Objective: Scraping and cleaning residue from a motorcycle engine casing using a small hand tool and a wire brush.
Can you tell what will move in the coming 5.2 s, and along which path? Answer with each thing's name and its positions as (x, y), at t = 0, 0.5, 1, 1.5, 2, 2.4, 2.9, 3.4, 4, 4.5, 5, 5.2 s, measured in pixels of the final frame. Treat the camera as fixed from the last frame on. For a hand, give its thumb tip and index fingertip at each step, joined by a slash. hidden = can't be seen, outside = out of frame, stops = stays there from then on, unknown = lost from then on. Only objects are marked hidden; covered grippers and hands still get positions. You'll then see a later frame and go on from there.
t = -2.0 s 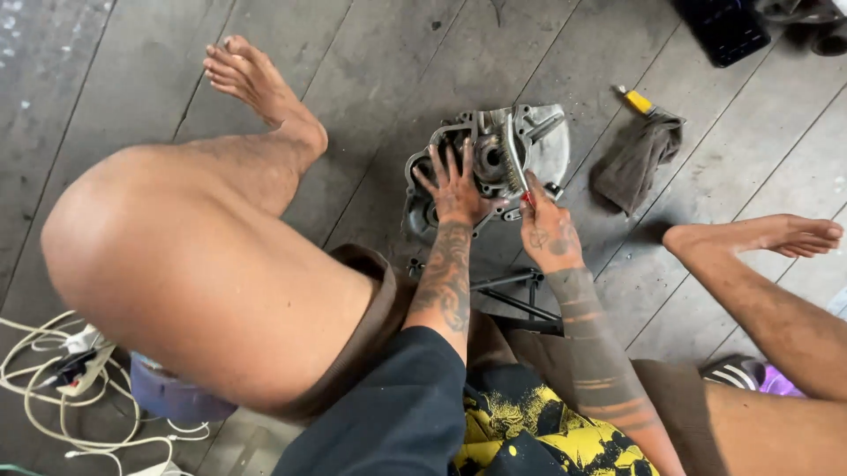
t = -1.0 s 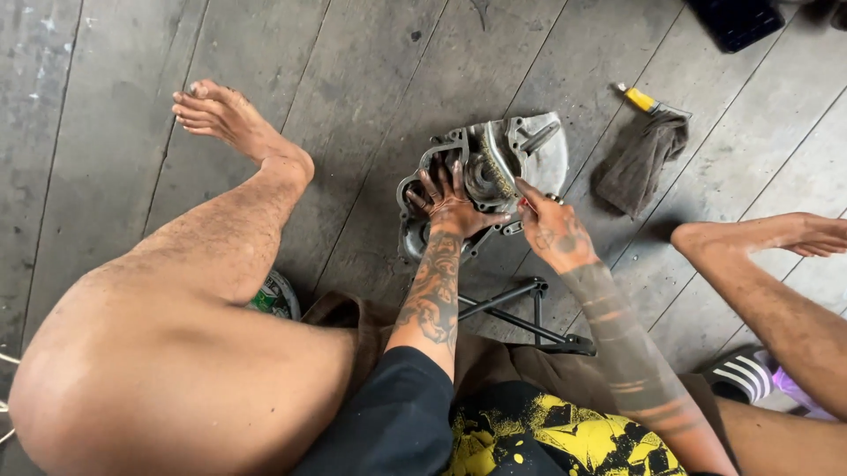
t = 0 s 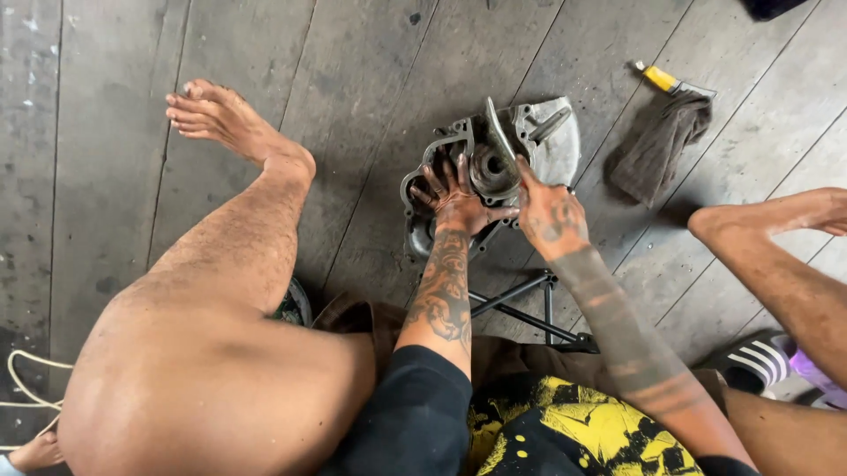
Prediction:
wire brush with red handle: (510, 152) (493, 128) (489, 121) (486, 122) (491, 130) (502, 122) (489, 123) (489, 134) (502, 152) (494, 140) (489, 125) (477, 106)
right hand: (520, 196)/(512, 163) (508, 179)/(502, 146) (504, 177)/(499, 142) (504, 174)/(499, 138) (507, 172)/(500, 138) (515, 167)/(511, 138) (508, 178)/(503, 141) (508, 180)/(501, 140) (513, 192)/(507, 157) (510, 180)/(501, 141) (504, 166)/(504, 132) (496, 155)/(493, 112)

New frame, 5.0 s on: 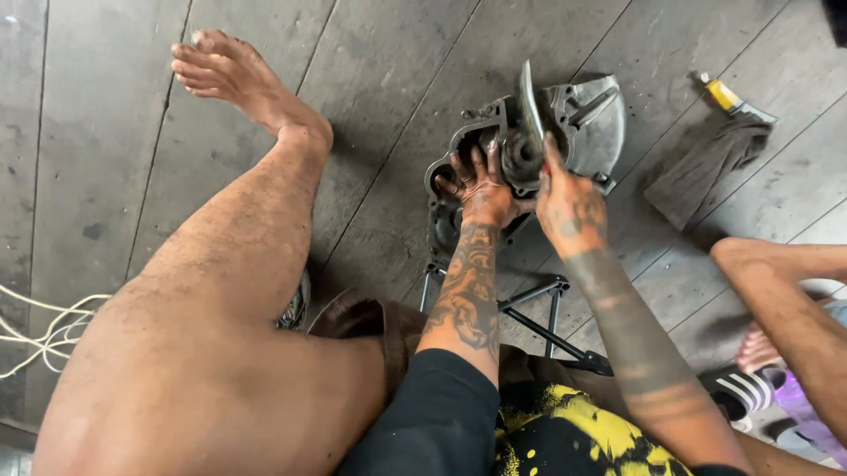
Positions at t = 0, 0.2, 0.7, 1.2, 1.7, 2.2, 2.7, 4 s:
grey metal engine casing half: (523, 161) (523, 161) (525, 159) (525, 151) (531, 144) (531, 145) (530, 142) (521, 141)
wire brush with red handle: (535, 127) (528, 105) (541, 124) (540, 131) (552, 153) (542, 159) (541, 120) (526, 80)
right hand: (544, 175)/(549, 137) (539, 163)/(544, 115) (551, 170)/(550, 127) (555, 175)/(551, 133) (570, 185)/(563, 154) (565, 193)/(556, 165) (565, 165)/(552, 136) (543, 146)/(541, 101)

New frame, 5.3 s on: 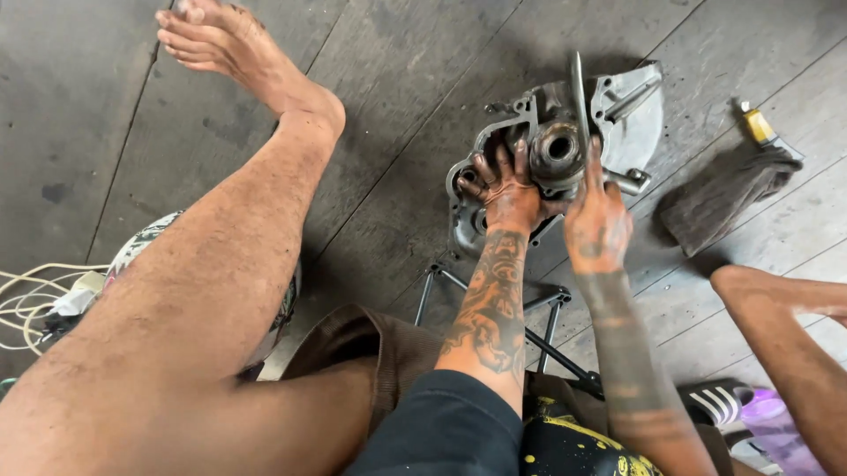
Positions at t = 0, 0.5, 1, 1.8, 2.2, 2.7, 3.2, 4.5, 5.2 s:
grey metal engine casing half: (556, 153) (555, 150) (563, 150) (573, 140) (570, 141) (568, 146) (565, 142) (568, 143) (558, 148)
wire brush with red handle: (582, 122) (569, 100) (566, 98) (578, 64) (573, 77) (626, 112) (576, 70) (587, 79) (732, 272)
left hand: (556, 198)/(518, 141) (541, 192)/(521, 138) (543, 187)/(523, 138) (585, 193)/(532, 131) (564, 178)/(538, 129) (592, 193)/(524, 131) (573, 195)/(530, 132) (580, 199)/(537, 131) (583, 198)/(519, 128)
right hand: (584, 185)/(595, 140) (572, 166)/(580, 116) (566, 145)/(586, 102) (585, 127)/(596, 79) (580, 130)/(600, 86) (658, 146)/(648, 110) (585, 130)/(591, 111) (579, 141)/(588, 112) (726, 307)/(734, 284)

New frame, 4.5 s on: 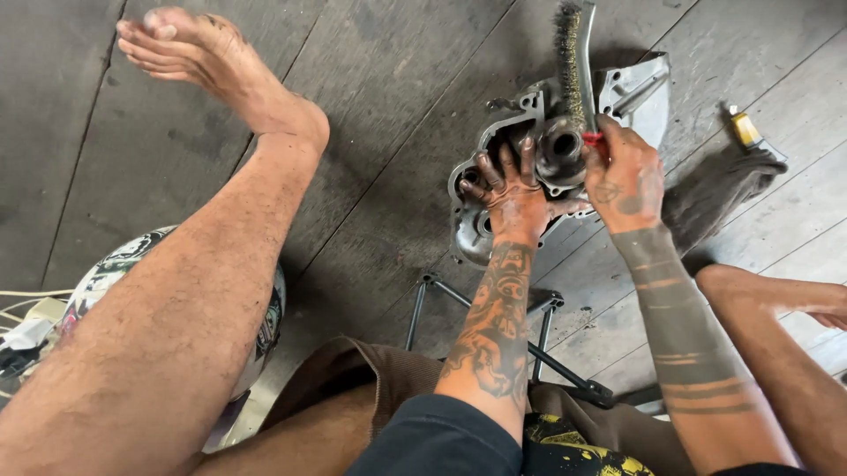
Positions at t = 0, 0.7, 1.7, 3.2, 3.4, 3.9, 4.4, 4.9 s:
grey metal engine casing half: (559, 153) (550, 161) (542, 162) (578, 142) (606, 157) (597, 157) (567, 149) (522, 155)
wire brush with red handle: (580, 93) (727, 287) (696, 289) stops
yellow utility knife: (745, 130) (745, 130) (745, 130) (636, 277) (647, 286) (631, 280) (617, 272) (549, 273)
left hand: (571, 209)/(527, 141) (576, 210)/(511, 140) (499, 150)/(456, 123) (525, 195)/(510, 190) (555, 229)/(539, 221) (580, 126)/(588, 26) (531, 150)/(498, 61) (488, 192)/(398, 163)
right hand: (572, 155)/(581, 126) (720, 320)/(726, 296) (723, 195)/(759, 172) (645, 273)/(633, 265) (654, 282)/(639, 275) (636, 282)/(622, 289) (616, 275)/(603, 280) (549, 280)/(550, 262)

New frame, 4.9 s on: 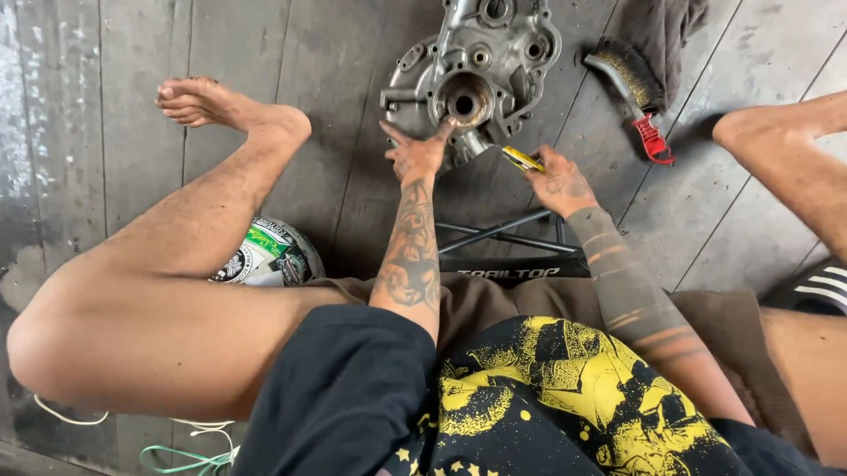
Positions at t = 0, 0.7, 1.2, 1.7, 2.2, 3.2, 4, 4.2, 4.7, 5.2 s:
grey metal engine casing half: (470, 79) (497, 46) (496, 46) (504, 1) (502, 3) stops
yellow utility knife: (524, 160) (542, 77) (541, 73) (539, 83) (526, 94) (530, 89) (528, 83) stops
left hand: (451, 119)/(379, 128) (472, 93)/(406, 82) (471, 92)/(405, 78) (467, 83)/(406, 72) (466, 91)/(409, 74) stops
right hand: (530, 168)/(531, 158) (551, 95)/(548, 74) (547, 92)/(541, 70) (537, 95)/(546, 79) (532, 110)/(529, 78) stops

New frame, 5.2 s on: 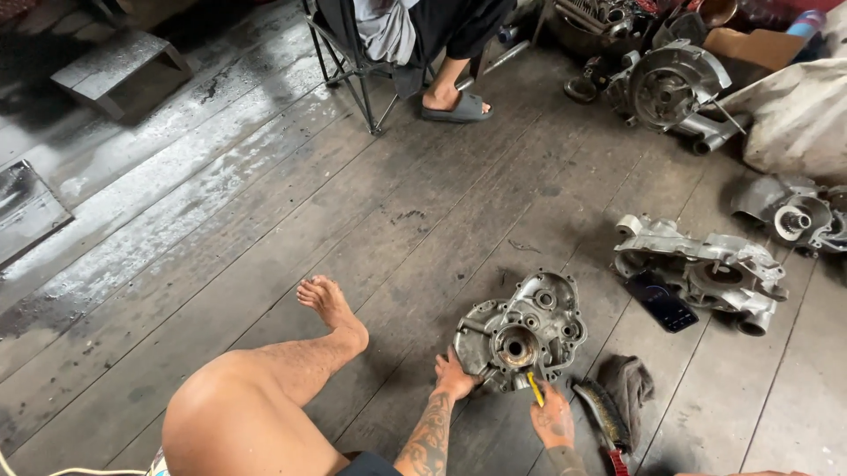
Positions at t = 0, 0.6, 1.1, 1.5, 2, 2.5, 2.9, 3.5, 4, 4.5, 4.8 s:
yellow utility knife: (535, 389) (527, 393) (526, 396) (532, 395) (529, 395) (528, 390) (534, 403) (559, 423) (558, 424) (552, 429) (553, 431)
left hand: (487, 376)/(447, 347) (485, 380)/(449, 347) (484, 380)/(447, 346) (484, 381)/(447, 347) (483, 380)/(446, 347) (483, 380)/(447, 347) (473, 383)/(441, 352) (491, 402)/(470, 371) (519, 416)/(501, 390) (521, 414)/(502, 390) (503, 390)/(483, 366)
right hand: (536, 408)/(532, 381) (531, 410)/(526, 383) (529, 410)/(525, 382) (532, 408)/(529, 384) (532, 410)/(524, 381) (530, 409)/(526, 382) (530, 415)/(543, 391) (556, 436)/(561, 416) (555, 440)/(561, 416) (552, 443)/(557, 419) (554, 446)/(556, 421)

